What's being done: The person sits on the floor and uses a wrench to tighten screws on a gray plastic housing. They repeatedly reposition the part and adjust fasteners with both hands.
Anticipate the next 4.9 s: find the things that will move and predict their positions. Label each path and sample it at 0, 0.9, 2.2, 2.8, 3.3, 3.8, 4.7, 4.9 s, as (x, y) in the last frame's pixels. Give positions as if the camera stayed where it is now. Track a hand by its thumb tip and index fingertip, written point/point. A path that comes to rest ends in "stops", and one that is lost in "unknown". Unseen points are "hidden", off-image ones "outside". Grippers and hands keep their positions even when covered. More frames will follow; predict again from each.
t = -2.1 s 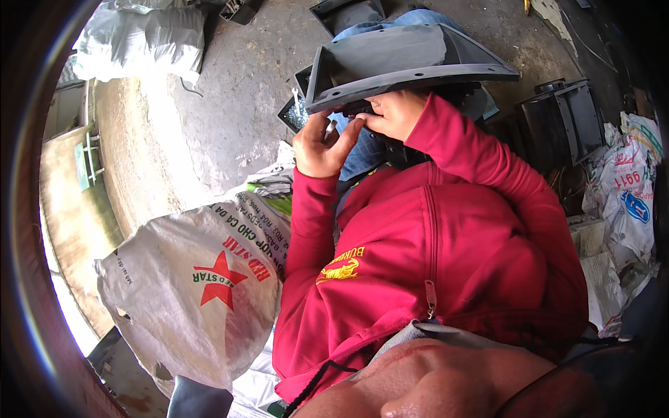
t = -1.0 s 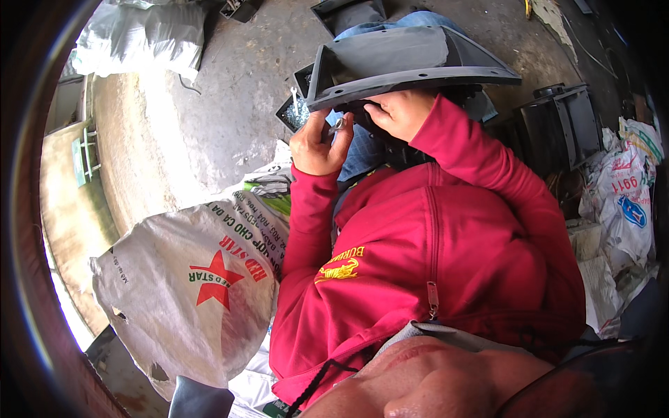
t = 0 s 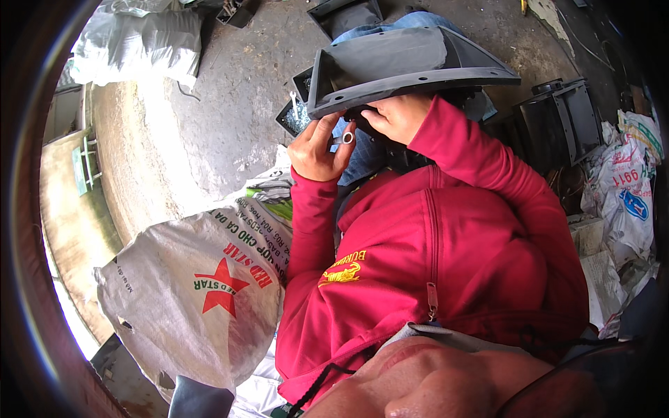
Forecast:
left hand: (348, 126)/(338, 108) (340, 122)/(334, 110) (347, 122)/(333, 106) (353, 118)/(332, 102) (349, 118)/(333, 107) (349, 120)/(332, 107) (362, 124)/(332, 95) (354, 122)/(333, 102)
right hand: (361, 115)/(351, 97) (361, 115)/(351, 98) (359, 118)/(345, 101) (361, 117)/(347, 102) (361, 115)/(355, 99) (362, 115)/(360, 100) (363, 112)/(364, 100) (365, 110)/(360, 95)

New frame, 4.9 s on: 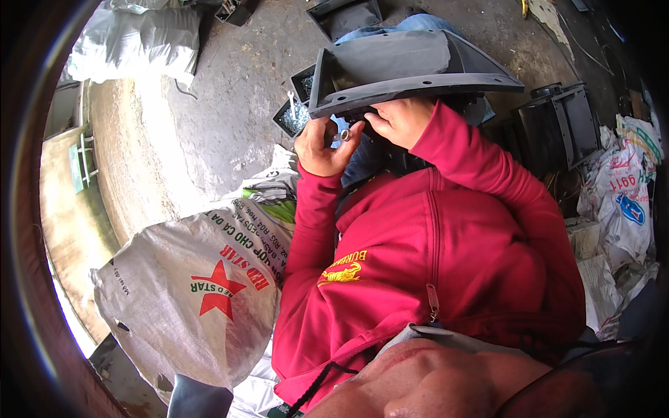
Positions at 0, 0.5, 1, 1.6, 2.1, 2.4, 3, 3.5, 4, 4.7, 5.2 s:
gray plastic housing: (408, 74) (407, 74) (407, 73) (403, 73) (403, 73) (404, 74) (403, 73) (394, 72) (396, 75) (408, 81) (409, 70)
silver wrench: (341, 137) (336, 137) (334, 134) (336, 132) (329, 133) (335, 139) (321, 128) (311, 122) (299, 157) (454, 169) (448, 123)
left hand: (353, 125)/(332, 104) (351, 129)/(337, 107) (347, 126)/(334, 110) (348, 123)/(333, 108) (359, 129)/(328, 105) (364, 133)/(339, 107) (355, 135)/(327, 110) (335, 120)/(313, 106) (311, 161)/(324, 158) (447, 152)/(459, 139) (454, 104)/(456, 95)
right hand: (364, 114)/(360, 98) (364, 115)/(355, 98) (360, 115)/(351, 96) (357, 115)/(352, 99) (358, 116)/(345, 94) (360, 118)/(348, 94) (368, 122)/(354, 94) (375, 115)/(365, 94) (359, 123)/(355, 101) (471, 104)/(426, 110) (480, 99)/(461, 87)

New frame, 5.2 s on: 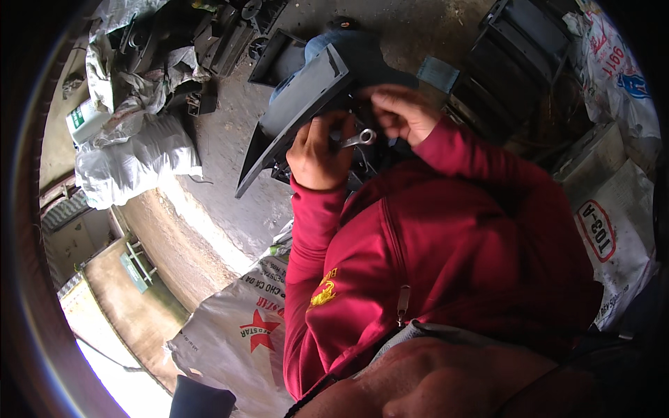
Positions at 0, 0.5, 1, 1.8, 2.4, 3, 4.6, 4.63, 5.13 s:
silver wrench: (354, 140) (357, 115) (348, 142) (361, 150) (368, 147) (358, 144) (377, 152) (377, 152) (373, 142)
left hand: (352, 120)/(344, 113) (339, 109)/(334, 96) (349, 130)/(338, 104) (358, 138)/(343, 106) (357, 132)/(345, 102) (354, 135)/(338, 102) (369, 138)/(345, 106) (368, 137)/(345, 105) (371, 132)/(346, 100)
right hand: (376, 94)/(359, 94) (366, 115)/(354, 87) (363, 116)/(351, 95) (365, 114)/(353, 96) (368, 116)/(353, 95) (368, 114)/(355, 95) (370, 113)/(360, 96) stops

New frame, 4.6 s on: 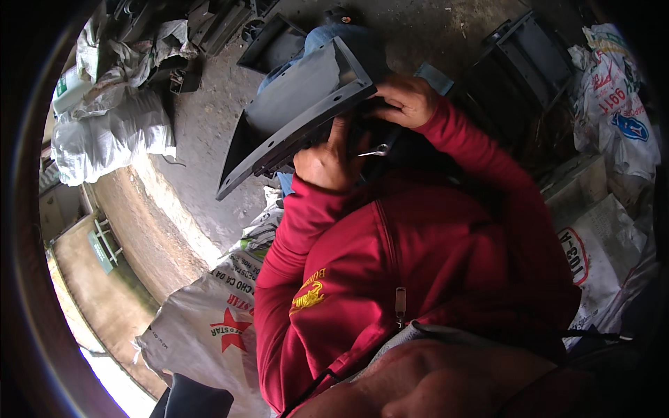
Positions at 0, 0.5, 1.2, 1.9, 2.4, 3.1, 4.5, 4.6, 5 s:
silver wrench: (371, 154) (368, 142) (374, 145) (337, 180) (286, 192) (333, 151) (283, 171) (304, 169) (338, 145)
left hand: (363, 137)/(346, 100) (367, 132)/(347, 96) (360, 129)/(348, 101) (337, 183)/(347, 176) (312, 165)/(312, 151) (339, 123)/(342, 106) (316, 137)/(313, 129) (325, 131)/(322, 120) (344, 116)/(345, 100)

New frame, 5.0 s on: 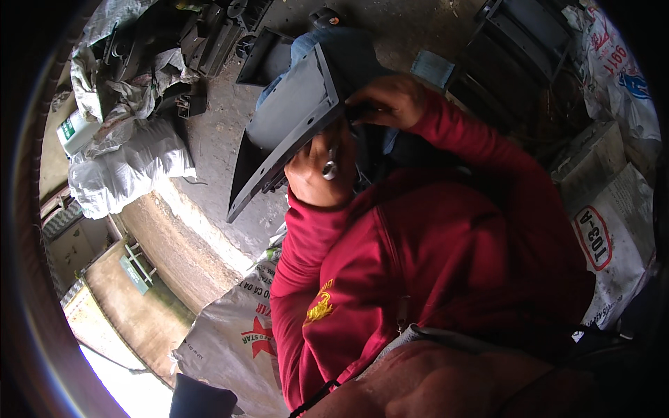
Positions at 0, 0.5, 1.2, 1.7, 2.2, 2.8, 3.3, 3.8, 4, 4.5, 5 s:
silver wrench: (332, 159) (306, 178) (279, 197) (347, 156) (313, 176) (269, 187) (322, 177) (279, 193) (380, 183) (339, 181) (311, 149)
left hand: (334, 129)/(331, 113) (320, 145)/(316, 137) (306, 154)/(307, 145) (338, 130)/(332, 112) (322, 138)/(316, 126) (297, 152)/(311, 138) (326, 135)/(322, 122) (303, 178)/(311, 170) (365, 181)/(369, 161) (329, 179)/(324, 170) (301, 154)/(289, 146)
right hand: (356, 123)/(347, 104) (357, 125)/(347, 104) (356, 125)/(349, 104) (356, 124)/(350, 104) (355, 124)/(347, 104) (355, 126)/(347, 106) (357, 123)/(349, 104) (394, 104)/(364, 105) (372, 106)/(337, 142) (331, 144)/(315, 154) (321, 149)/(311, 136)

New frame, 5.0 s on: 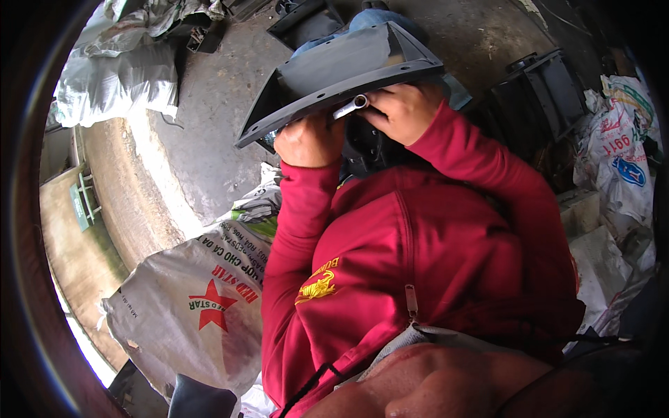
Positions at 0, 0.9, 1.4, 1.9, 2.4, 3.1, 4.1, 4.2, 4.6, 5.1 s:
silver wrench: (349, 108) (351, 138) (358, 139) (360, 139) (352, 136) (347, 136) (352, 138) (349, 136) (354, 139) (361, 134)
left hand: (336, 110)/(329, 95) (349, 136)/(336, 105) (350, 133)/(340, 110) (350, 133)/(338, 110) (349, 132)/(335, 109) (346, 130)/(335, 114) (353, 137)/(345, 111) (352, 135)/(342, 109) (356, 140)/(340, 109) (357, 130)/(340, 104)
right hand: (361, 112)/(359, 95) (362, 113)/(348, 93) (363, 117)/(348, 95) (365, 114)/(355, 92) (359, 111)/(353, 93) (356, 107)/(352, 92) (358, 107)/(356, 93) (357, 105)/(355, 92) (355, 99)/(354, 91) (354, 99)/(355, 91)

